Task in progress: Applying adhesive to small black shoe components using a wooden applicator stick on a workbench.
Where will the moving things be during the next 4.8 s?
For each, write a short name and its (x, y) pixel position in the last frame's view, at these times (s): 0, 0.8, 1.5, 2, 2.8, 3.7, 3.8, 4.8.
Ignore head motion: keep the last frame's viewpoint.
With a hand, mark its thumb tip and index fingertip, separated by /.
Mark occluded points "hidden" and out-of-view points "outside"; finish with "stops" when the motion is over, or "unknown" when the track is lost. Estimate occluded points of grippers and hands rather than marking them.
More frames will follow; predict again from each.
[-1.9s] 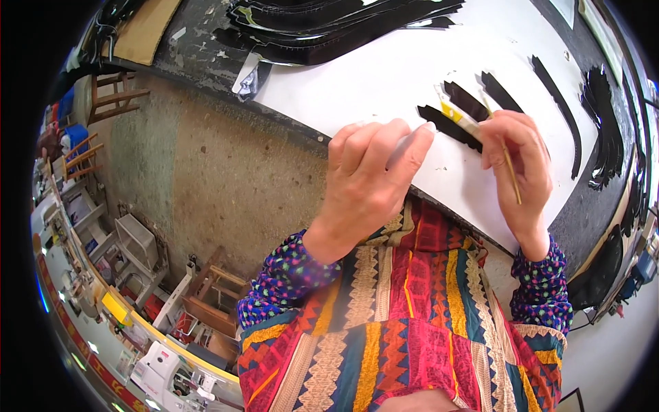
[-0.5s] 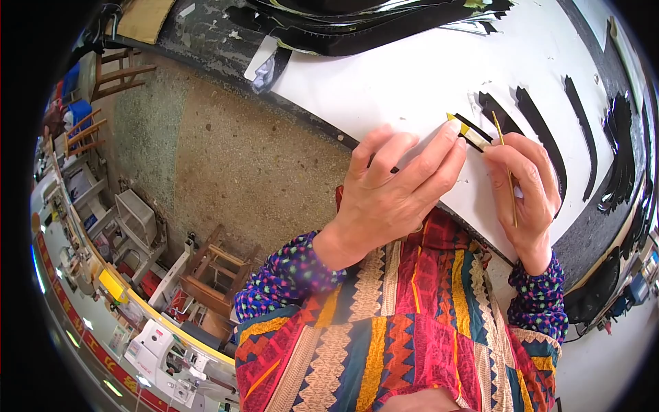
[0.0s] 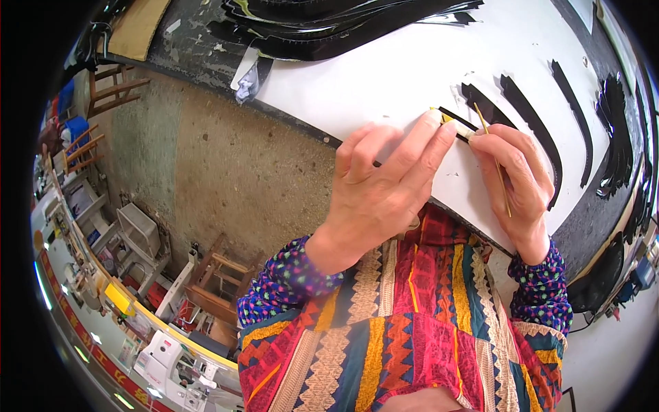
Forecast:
thin wooden applicator stick: (492, 158) (493, 161) (495, 162) (496, 163) (496, 162) (551, 184) (552, 175) (551, 163)
yellow and white flat template: (455, 125) (453, 125) (455, 128) (455, 125) (453, 125) (474, 129) stops
right hand: (482, 152)/(480, 136) (479, 152)/(480, 136) (481, 155)/(481, 138) (482, 152)/(481, 137) (481, 152)/(481, 134) (503, 142)/(502, 126) (501, 144)/(499, 128) (513, 137)/(502, 130)

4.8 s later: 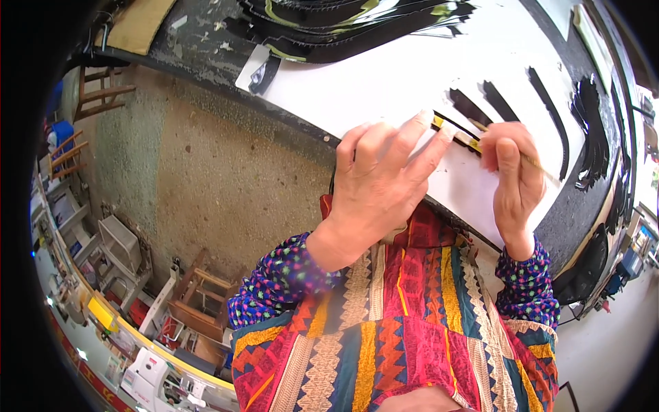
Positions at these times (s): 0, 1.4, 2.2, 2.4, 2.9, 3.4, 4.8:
thin wooden applicator stick: (531, 162) (556, 170) (560, 188) (564, 197) (569, 210) (569, 202) (561, 158)
yellow and white flat template: (456, 133) (547, 127) (561, 151) (568, 160) (574, 172) (571, 171) (548, 104)
curved glossy black strip: (508, 112) (508, 112) (511, 119) (531, 117) (551, 120) hidden hidden
curved glossy black strip: (478, 115) (490, 112) (497, 116) (519, 112) (539, 116) hidden hidden
curved glossy black strip: (474, 150) (500, 135) (513, 131) (536, 124) (555, 126) hidden hidden
left hand: (407, 164)/(442, 137) (465, 112)/(479, 92) (470, 102)/(481, 82) (500, 92)/(509, 81) (526, 96)/(538, 84) (547, 81)/(564, 74) outside
right hand: (494, 140)/(484, 134) (553, 148)/(556, 143) (558, 172)/(562, 171) (562, 181)/(566, 182) (565, 192)/(570, 193) (564, 195)/(567, 192) (549, 137)/(551, 129)

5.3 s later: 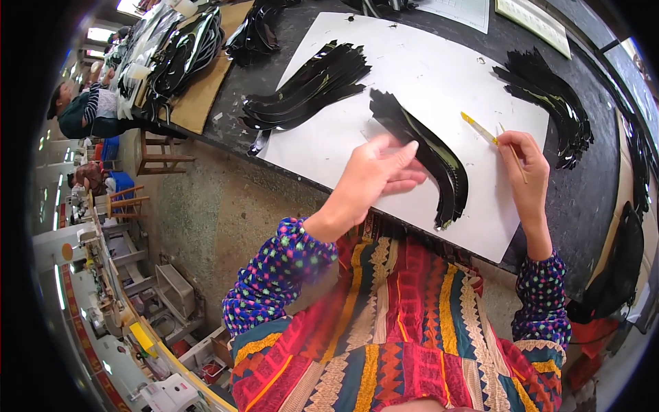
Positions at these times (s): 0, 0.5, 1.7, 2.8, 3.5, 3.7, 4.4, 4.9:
thin wooden applicator stick: (513, 154) (472, 172) (525, 167) (481, 151) (480, 154) (479, 156) (472, 155) (472, 157)
yellow and white flat template: (480, 129) (488, 135) (494, 148) (436, 127) (433, 129) stops
curved glossy black strip: (432, 146) (437, 147) (454, 139) stops
curved glossy black strip: (427, 151) (411, 171) (420, 143) stops
curved glossy black strip: (425, 153) (407, 176) (415, 178) stops
left hand: (405, 143)/(410, 147) (392, 167)/(397, 185) (402, 207)/(407, 189) (401, 159)/(417, 130) (393, 157)/(414, 142) (395, 158)/(414, 142) (387, 160)/(416, 136) (387, 163)/(417, 135)
right hand: (503, 146)/(502, 138) (459, 164)/(462, 159) (516, 165)/(518, 155) (467, 147)/(466, 138) (466, 152)/(465, 143) (466, 155)/(466, 143) (460, 156)/(459, 140) (458, 158)/(458, 140)

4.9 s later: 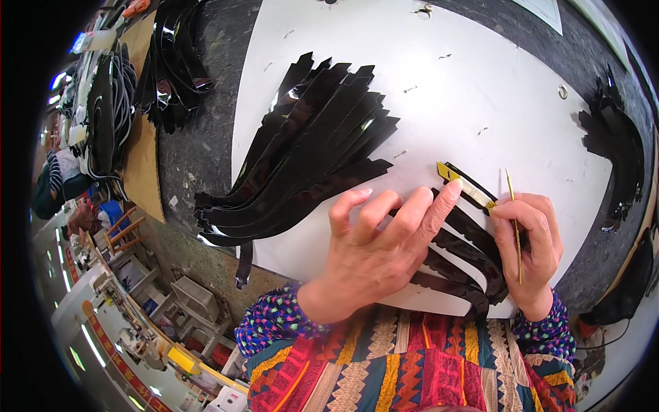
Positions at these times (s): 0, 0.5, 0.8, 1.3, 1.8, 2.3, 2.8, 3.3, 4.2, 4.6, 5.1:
thin wooden applicator stick: (515, 225) (515, 224) (515, 226) (516, 228) (516, 228) (515, 225) (520, 226) (520, 177) (514, 200) (495, 196) (500, 220)
yellow and white flat template: (467, 187) (468, 187) (466, 188) (467, 187) (468, 187) (469, 186) (471, 182) (471, 175) (467, 178) (458, 159) (454, 188)
right hand: (495, 214)/(501, 204) (493, 212)/(502, 203) (492, 214)/(500, 205) (492, 214)/(501, 204) (491, 214)/(501, 204) (494, 212)/(502, 204) (504, 211)/(505, 203) (498, 167)/(475, 167) (494, 183)/(493, 170) (487, 180)/(485, 170) (482, 207)/(480, 195)

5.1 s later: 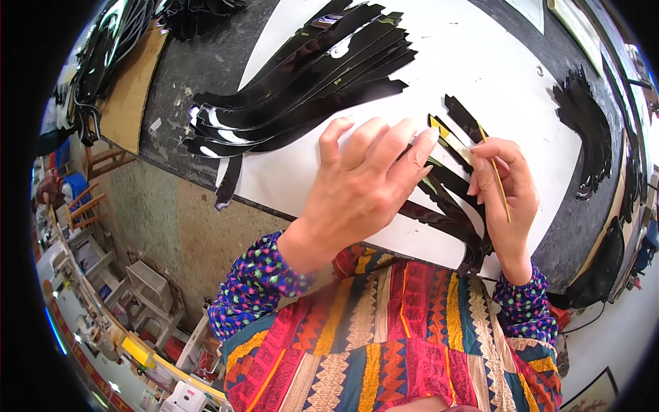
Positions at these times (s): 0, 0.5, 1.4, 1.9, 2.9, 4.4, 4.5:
thin wooden applicator stick: (495, 173) (487, 178) (482, 182) (479, 184) (487, 192) (480, 168) (481, 169)
left hand: (410, 168)/(428, 138) (406, 168)/(427, 138) (400, 177)/(410, 143) (385, 167)/(424, 138) (405, 167)/(442, 150) (402, 171)/(439, 150) (402, 174)/(437, 153)
right hand: (478, 161)/(477, 149) (469, 168)/(471, 157) (462, 169)/(466, 158) (461, 168)/(467, 158) (477, 180)/(482, 169) (467, 159)/(472, 144) (466, 158)/(472, 143)

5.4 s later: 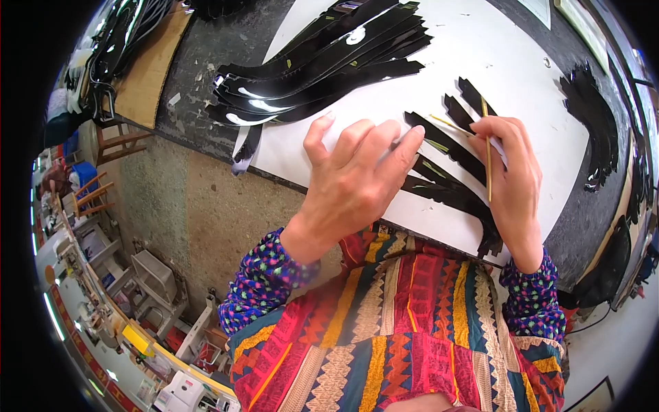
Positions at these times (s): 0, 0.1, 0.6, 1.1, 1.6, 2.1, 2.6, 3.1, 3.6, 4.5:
thin wooden applicator stick: (487, 149) (500, 161) (466, 164) (464, 166) (462, 166) (460, 165) (457, 164) (459, 166) (460, 165) (472, 182)
yellow and white flat template: (453, 126) (467, 125) (432, 139) (432, 142) (429, 141) (428, 143) (425, 141) (426, 142) stops
left hand: (399, 161)/(415, 133) (396, 162)/(414, 135) (398, 172)/(409, 149) (401, 174)/(408, 154) (404, 177)/(412, 146) (394, 175)/(411, 146) (391, 172)/(407, 145) (392, 173)/(409, 144) (394, 171)/(410, 144) (391, 163)/(409, 143)
right hand: (483, 140)/(481, 123) (488, 147)/(485, 131) (461, 154)/(457, 140) (460, 158)/(454, 142) (458, 156)/(453, 143) (455, 158)/(451, 142) (454, 156)/(449, 140) (456, 157)/(449, 143) (458, 157)/(450, 143) (476, 177)/(469, 160)

